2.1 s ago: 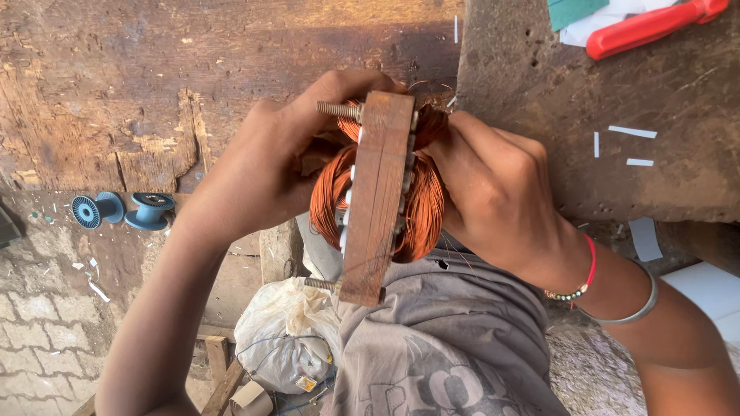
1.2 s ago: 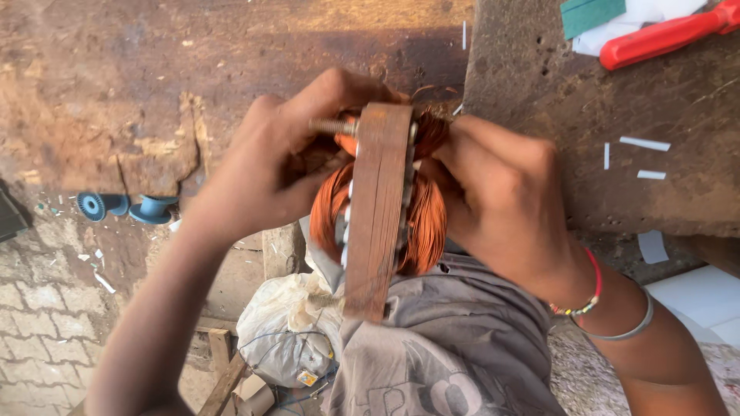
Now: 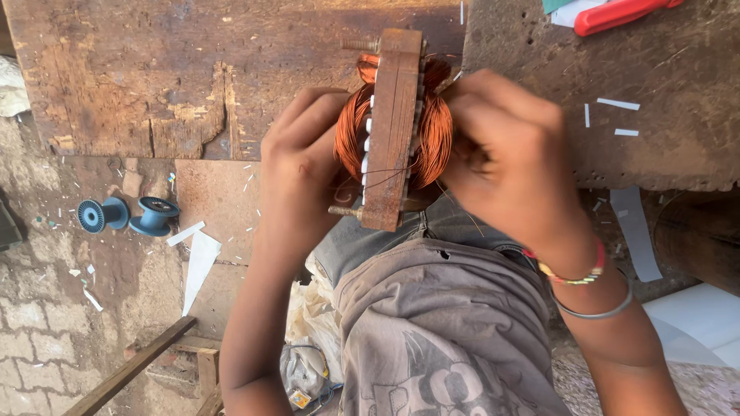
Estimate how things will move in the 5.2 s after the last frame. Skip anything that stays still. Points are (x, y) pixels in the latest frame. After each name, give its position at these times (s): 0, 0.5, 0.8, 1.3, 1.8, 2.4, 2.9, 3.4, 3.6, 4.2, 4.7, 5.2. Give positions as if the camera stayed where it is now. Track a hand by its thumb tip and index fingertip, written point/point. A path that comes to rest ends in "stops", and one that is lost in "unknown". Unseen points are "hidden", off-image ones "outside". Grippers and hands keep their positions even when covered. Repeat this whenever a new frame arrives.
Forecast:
motor stator with copper windings: (391, 129) (390, 127) (392, 126) (395, 130) (394, 133) (397, 142) (398, 139) (396, 127) (395, 128) (399, 138) (393, 130) (370, 126)
left hand: (373, 161)/(377, 114) (370, 155)/(367, 135) (366, 166)/(359, 161) (386, 147)/(377, 119) (388, 160)/(383, 129) (394, 164)/(387, 138) (395, 147)/(386, 125) (383, 157)/(383, 122) (382, 159)/(380, 120) (386, 144)/(385, 112) (369, 144)/(374, 109) (368, 145)/(362, 105)
right hand: (441, 145)/(442, 119) (449, 139)/(434, 143) (452, 130)/(436, 138) (463, 130)/(443, 118) (442, 198)/(441, 153) (462, 199)/(443, 151) (449, 226)/(427, 183) (445, 220)/(412, 168) (479, 185)/(434, 153) (442, 234)/(420, 177) (450, 138)/(456, 104) (430, 128)/(438, 104)

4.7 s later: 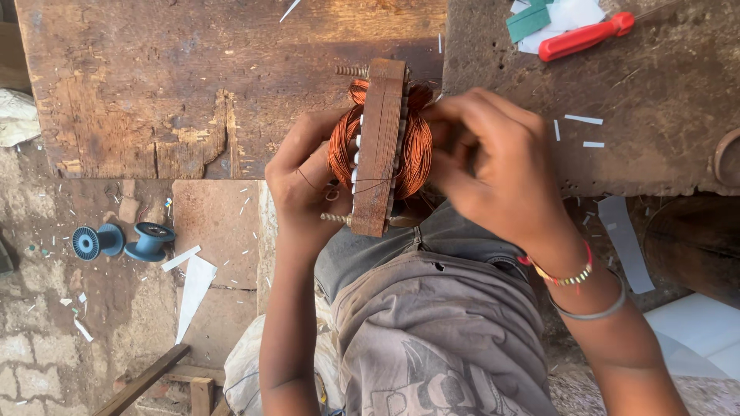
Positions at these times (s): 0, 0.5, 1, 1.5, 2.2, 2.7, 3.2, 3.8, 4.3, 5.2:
motor stator with copper windings: (378, 147) (358, 144) (366, 150) (371, 155) (375, 146) (365, 147) (360, 148) (363, 154) (363, 155) (371, 169)
left hand: (358, 161)/(361, 128) (357, 162)/(350, 126) (353, 159)/(358, 125) (360, 151)/(358, 120) (360, 155)/(363, 124) (349, 154)/(351, 126) (361, 145)/(351, 124) (350, 146)/(342, 130) (358, 147)/(345, 121) (371, 136)/(354, 92)
right hand: (430, 151)/(433, 122) (412, 143)/(417, 122) (418, 141)/(419, 120) (414, 144)/(415, 115) (412, 139)/(416, 117) (415, 142)/(419, 120) (410, 140)/(416, 121) (424, 137)/(416, 115) (408, 127)/(414, 115) (406, 129)/(411, 115)

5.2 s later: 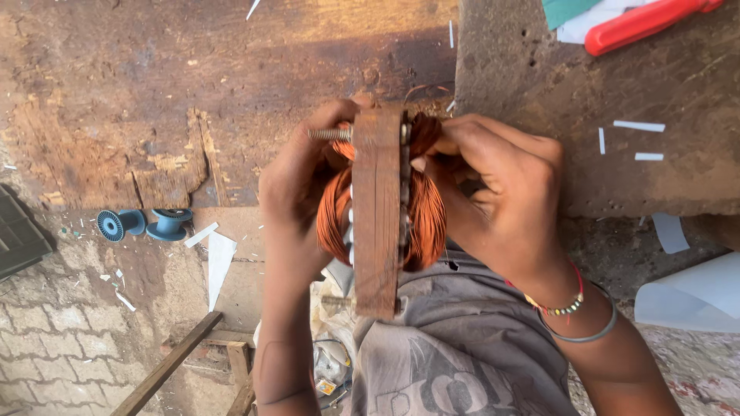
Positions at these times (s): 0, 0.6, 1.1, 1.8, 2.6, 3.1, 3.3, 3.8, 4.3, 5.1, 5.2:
motor stator with copper windings: (378, 211) (389, 191) (391, 195) (385, 192) (385, 187) (384, 191) (387, 189) (388, 179) (382, 186) (383, 202) (383, 196)
left hand: (377, 166)/(353, 110) (368, 165)/(332, 129) (366, 217)/(354, 200) (349, 221)/(338, 221) (381, 170)/(367, 148) (366, 185)/(355, 162) (367, 180)/(363, 157) (361, 178)/(365, 152) (360, 173)/(360, 150) (369, 169)/(353, 156) (360, 182)/(352, 150)
right hand: (420, 161)/(426, 142) (475, 183)/(461, 177) (445, 196)/(434, 216) (446, 185)/(424, 199) (430, 260)/(428, 256) (424, 183)/(442, 170) (426, 190)/(444, 165) (433, 173)/(443, 164) (437, 164)/(435, 142) (423, 166)/(430, 151) (426, 164)/(435, 147)

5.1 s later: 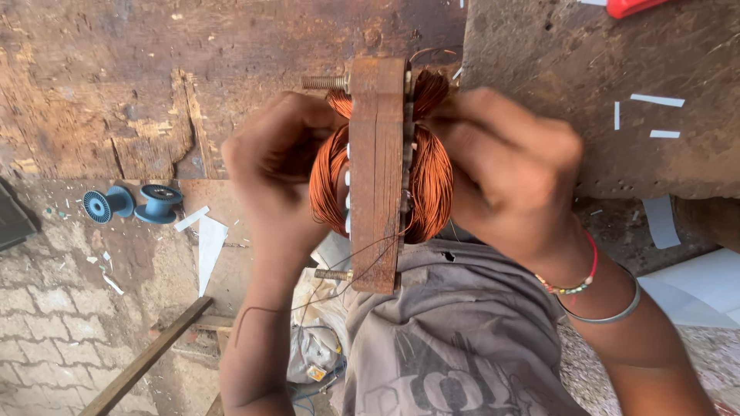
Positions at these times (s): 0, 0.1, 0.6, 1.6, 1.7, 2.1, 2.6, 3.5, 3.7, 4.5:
motor stator with copper windings: (377, 173) (378, 167) (376, 162) (384, 193) (386, 192) (389, 161) (396, 153) (404, 143) (390, 144) (393, 152)
left hand: (363, 139)/(347, 125) (353, 154)/(346, 118) (369, 135)/(347, 104) (386, 148)/(365, 71) (392, 146)/(367, 70) (393, 146)/(364, 82) (381, 140)/(363, 58) (394, 128)/(376, 56) (393, 137)/(383, 65) (387, 132)/(377, 63)
right hand: (421, 133)/(429, 116) (424, 132)/(435, 113) (426, 133)/(438, 115) (425, 128)/(435, 114) (426, 138)/(436, 121) (432, 149)/(441, 126) (435, 133)/(445, 119) (466, 182)/(466, 182) (486, 142)/(470, 122) (438, 138)/(468, 124)

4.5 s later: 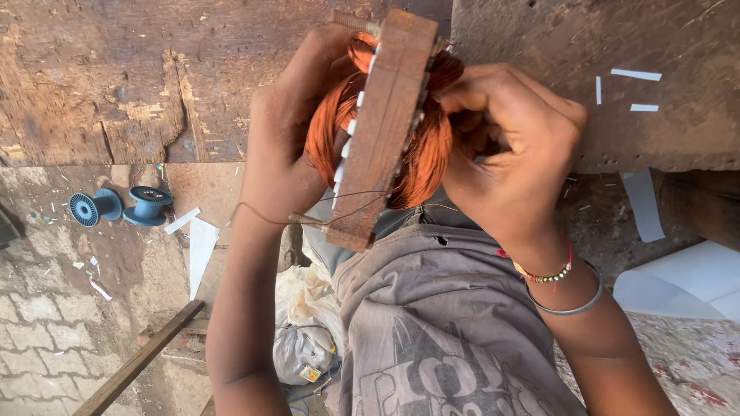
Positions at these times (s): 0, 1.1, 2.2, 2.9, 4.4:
left hand: (374, 109)/(364, 42) (381, 109)/(368, 37) (371, 115)/(342, 66) (368, 109)/(343, 103) (339, 134)/(347, 100)
right hand: (423, 115)/(452, 101) (420, 134)/(444, 104) (391, 170)/(396, 143) (398, 194)/(397, 162) (422, 113)/(435, 85)

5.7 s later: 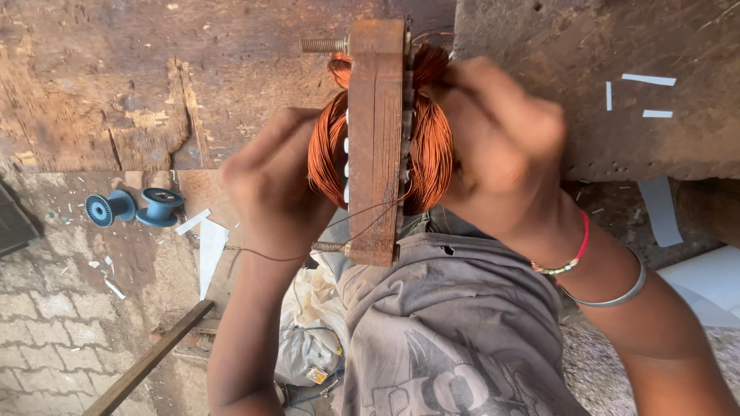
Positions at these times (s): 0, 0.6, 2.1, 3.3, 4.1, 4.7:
motor stator with copper windings: (377, 141) (376, 150) (382, 167) (380, 187) stops
small white insulation paper piece: hidden hidden hidden hidden (483, 315) (460, 293)
left hand: (342, 127)/(344, 112) (367, 108)/(356, 33) (366, 125)/(339, 64) (330, 252)/(300, 250) (465, 323)/(463, 294) (447, 304)/(441, 284)
right hand: (401, 119)/(426, 84) (414, 119)/(433, 85) (424, 130)/(440, 99) (505, 305)/(500, 291) (502, 323)/(495, 324) (475, 298)/(487, 287)

